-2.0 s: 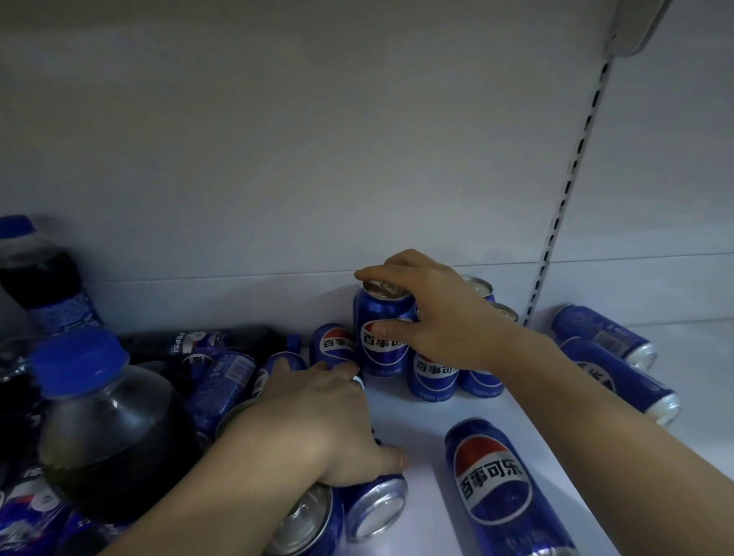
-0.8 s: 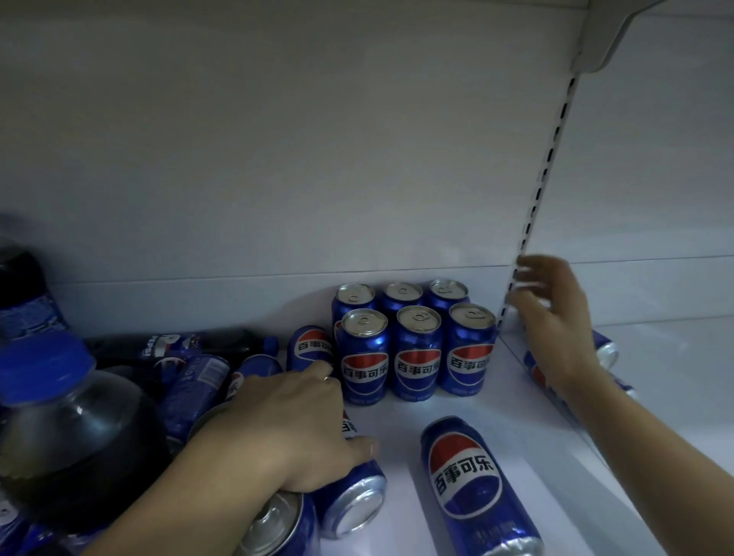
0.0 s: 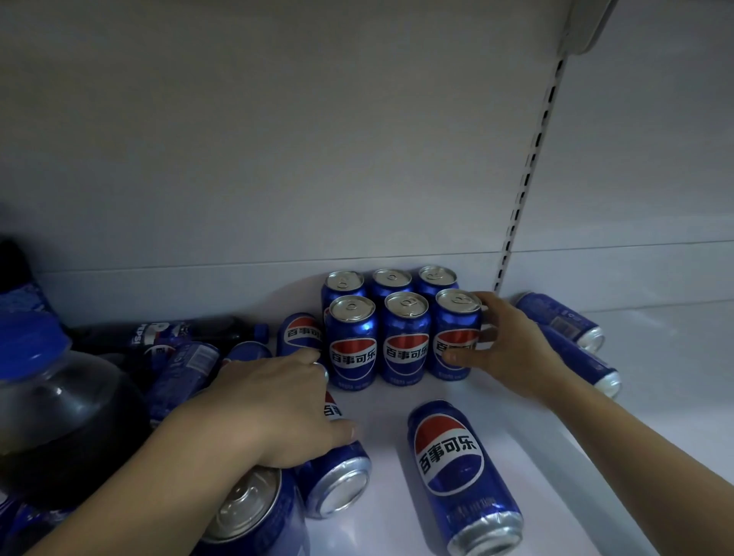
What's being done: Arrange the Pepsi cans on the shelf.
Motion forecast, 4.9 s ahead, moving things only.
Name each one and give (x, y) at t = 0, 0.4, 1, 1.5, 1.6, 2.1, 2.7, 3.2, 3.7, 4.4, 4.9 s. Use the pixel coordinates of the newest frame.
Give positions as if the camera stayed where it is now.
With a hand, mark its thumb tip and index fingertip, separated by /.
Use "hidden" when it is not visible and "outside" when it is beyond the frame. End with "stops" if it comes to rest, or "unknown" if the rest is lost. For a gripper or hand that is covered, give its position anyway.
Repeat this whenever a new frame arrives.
blue Pepsi can: (300, 338) (300, 338) (287, 336) (305, 222) (312, 209) (304, 228) hidden hidden (288, 297) stops
blue Pepsi can: (461, 478) (461, 478) (461, 478) (461, 478) (461, 478) (461, 478) (461, 478) (461, 478) (461, 478) (428, 405) (277, 295)
left hand: (363, 425)/(333, 391) (361, 428)/(330, 389) (348, 423)/(317, 386) (358, 346)/(320, 314) (366, 308)/(307, 258) (329, 262)/(325, 236) unknown
right hand: (443, 357)/(460, 291) (324, 332)/(310, 287) (318, 370)/(268, 325) (322, 281)/(268, 161) (333, 278)/(276, 140) (301, 198)/(265, 159) unknown

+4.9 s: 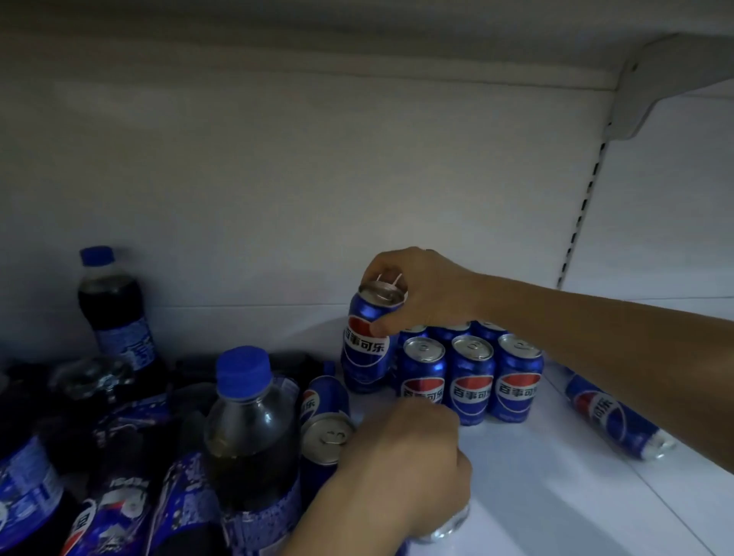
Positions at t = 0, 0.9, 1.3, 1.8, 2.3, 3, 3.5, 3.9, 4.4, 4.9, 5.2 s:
blue Pepsi can: (373, 336) (371, 380) stops
blue Pepsi can: (442, 519) (442, 519) (442, 519) (460, 488) (531, 429) (524, 458) (523, 447) (540, 462) (574, 451) (560, 425) (553, 417)
blue Pepsi can: (393, 552) (393, 552) (393, 552) (393, 552) (393, 552) (393, 552) (393, 552) (439, 498) (481, 448) (477, 442) (471, 437)
left hand: (453, 437)/(444, 443) (455, 447)/(448, 450) (430, 403)/(443, 421) (415, 382)/(447, 402) (469, 397)/(462, 376) (505, 403)/(487, 343) unknown
right hand: (371, 327)/(363, 287) (385, 384)/(353, 345) (417, 359)/(409, 351) (416, 471)/(404, 413) (484, 414)/(451, 393) (451, 470)/(433, 421) (497, 446)/(484, 385) (516, 459)/(507, 391) (558, 463)/(543, 393) (544, 439)/(558, 367) (539, 431)/(550, 360)

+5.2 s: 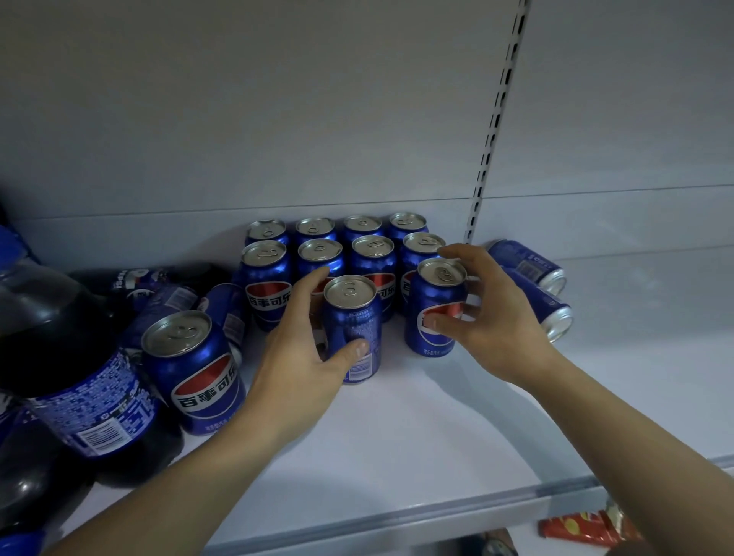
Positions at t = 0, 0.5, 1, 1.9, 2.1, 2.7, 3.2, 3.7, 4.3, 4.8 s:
blue Pepsi can: (437, 307) (419, 321) (419, 321) (427, 306) (436, 305) (441, 304) (440, 303) (440, 301) (417, 312) (417, 312)
blue Pepsi can: (352, 329) (365, 331) (357, 325) (379, 312) (382, 311) (386, 311) (387, 311) (386, 311) (385, 319) (385, 319)
blue Pepsi can: (540, 306) (540, 306) (540, 306) (540, 306) (540, 306) (540, 306) (540, 306) (540, 306) (549, 274) (320, 253)
left hand: (362, 348)/(337, 273) (378, 364)/(349, 286) (395, 367)/(349, 304) (388, 351)/(363, 308) (390, 352)/(368, 307) (393, 350)/(371, 305) (393, 349)/(371, 303) (396, 352)/(370, 303) (374, 327)/(369, 298) (352, 312)/(292, 229)
right hand: (424, 321)/(441, 251) (390, 304)/(354, 278) (327, 315)/(338, 284) (451, 288)/(467, 251) (425, 334)/(451, 271) (423, 337)/(449, 274) (422, 336)/(435, 283) (435, 348)/(443, 280) (544, 267)/(579, 274) (282, 231)/(298, 181)

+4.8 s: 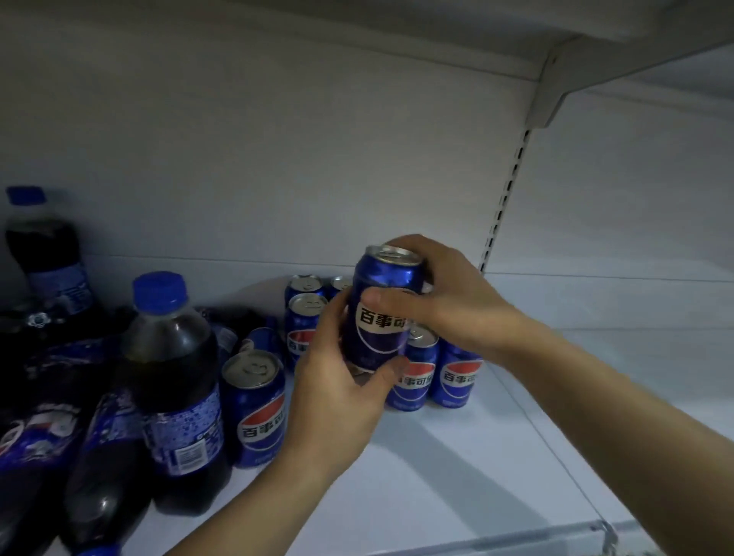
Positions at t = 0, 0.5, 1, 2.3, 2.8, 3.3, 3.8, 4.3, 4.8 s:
blue Pepsi can: (456, 373) (456, 373) (456, 373) (456, 373) (456, 373) (459, 362) (458, 362) (451, 341) (451, 341)
blue Pepsi can: (382, 312) (359, 347) (361, 365) (359, 373) stops
blue Pepsi can: (255, 408) (255, 408) (255, 408) (308, 365) (313, 362) (311, 363) (310, 363) (307, 372) (307, 372)
left hand: (403, 361)/(364, 292) (367, 381)/(343, 333) (373, 396)/(344, 345) (324, 406)/(303, 384) (336, 380)/(289, 320) (332, 387)/(276, 322) (331, 385)/(284, 330) (309, 413)/(272, 339) (291, 396)/(243, 339)
right hand: (367, 295)/(376, 258) (350, 358)/(345, 305) (337, 358)/(338, 303) (287, 367)/(301, 320) (478, 321)/(489, 284) (441, 390)/(452, 331) (441, 392)/(443, 348) (448, 363)/(482, 306) (285, 312)/(273, 284)

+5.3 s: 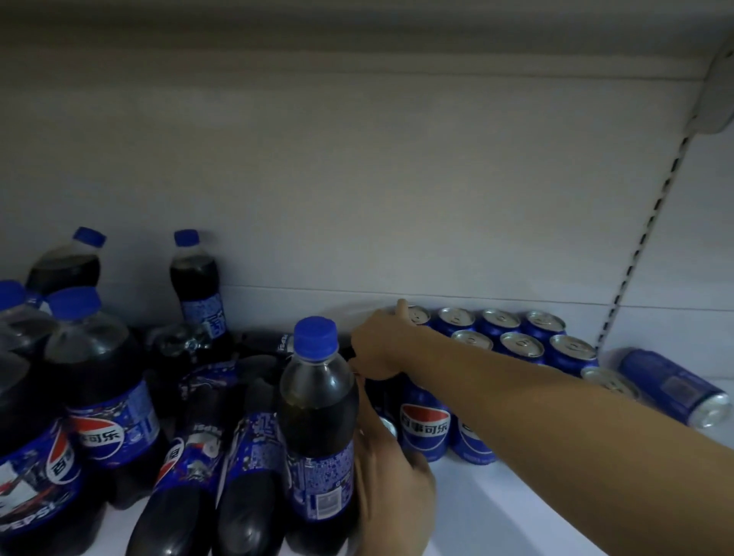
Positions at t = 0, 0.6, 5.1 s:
blue Pepsi can: (382, 399) (374, 388) (371, 323)
left hand: (410, 457)/(351, 380) (398, 442)/(346, 369) (363, 338)/(362, 329)
right hand: (353, 358)/(371, 355) (347, 364)/(350, 325) (387, 312)/(341, 292)

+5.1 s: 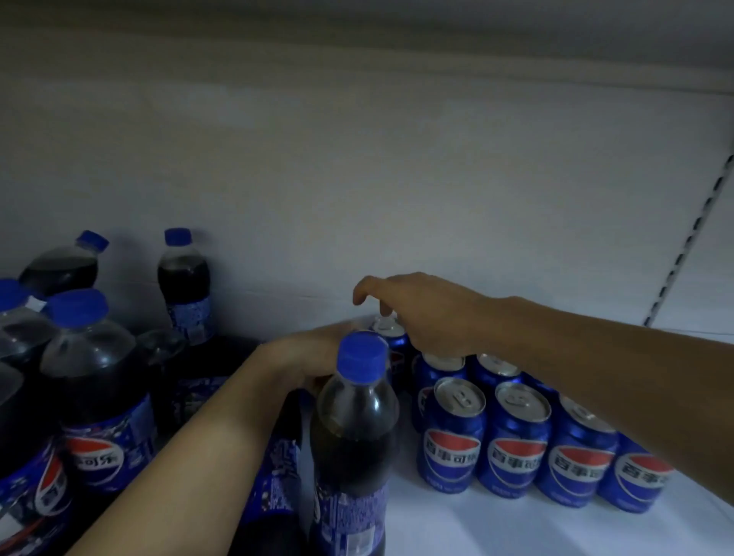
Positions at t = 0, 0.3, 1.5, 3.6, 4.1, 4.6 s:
blue Pepsi can: hidden (376, 312) (387, 351) hidden hidden (409, 390)
blue Pepsi can: hidden hidden hidden outside (709, 403) (503, 277)
left hand: (383, 354)/(380, 343) (374, 306)/(363, 274) (372, 352)/(364, 334) unknown
right hand: (411, 328)/(363, 305) (380, 281)/(388, 282) (377, 369)/(366, 323) (672, 376)/(620, 384) (696, 419)/outside (483, 305)/(514, 251)

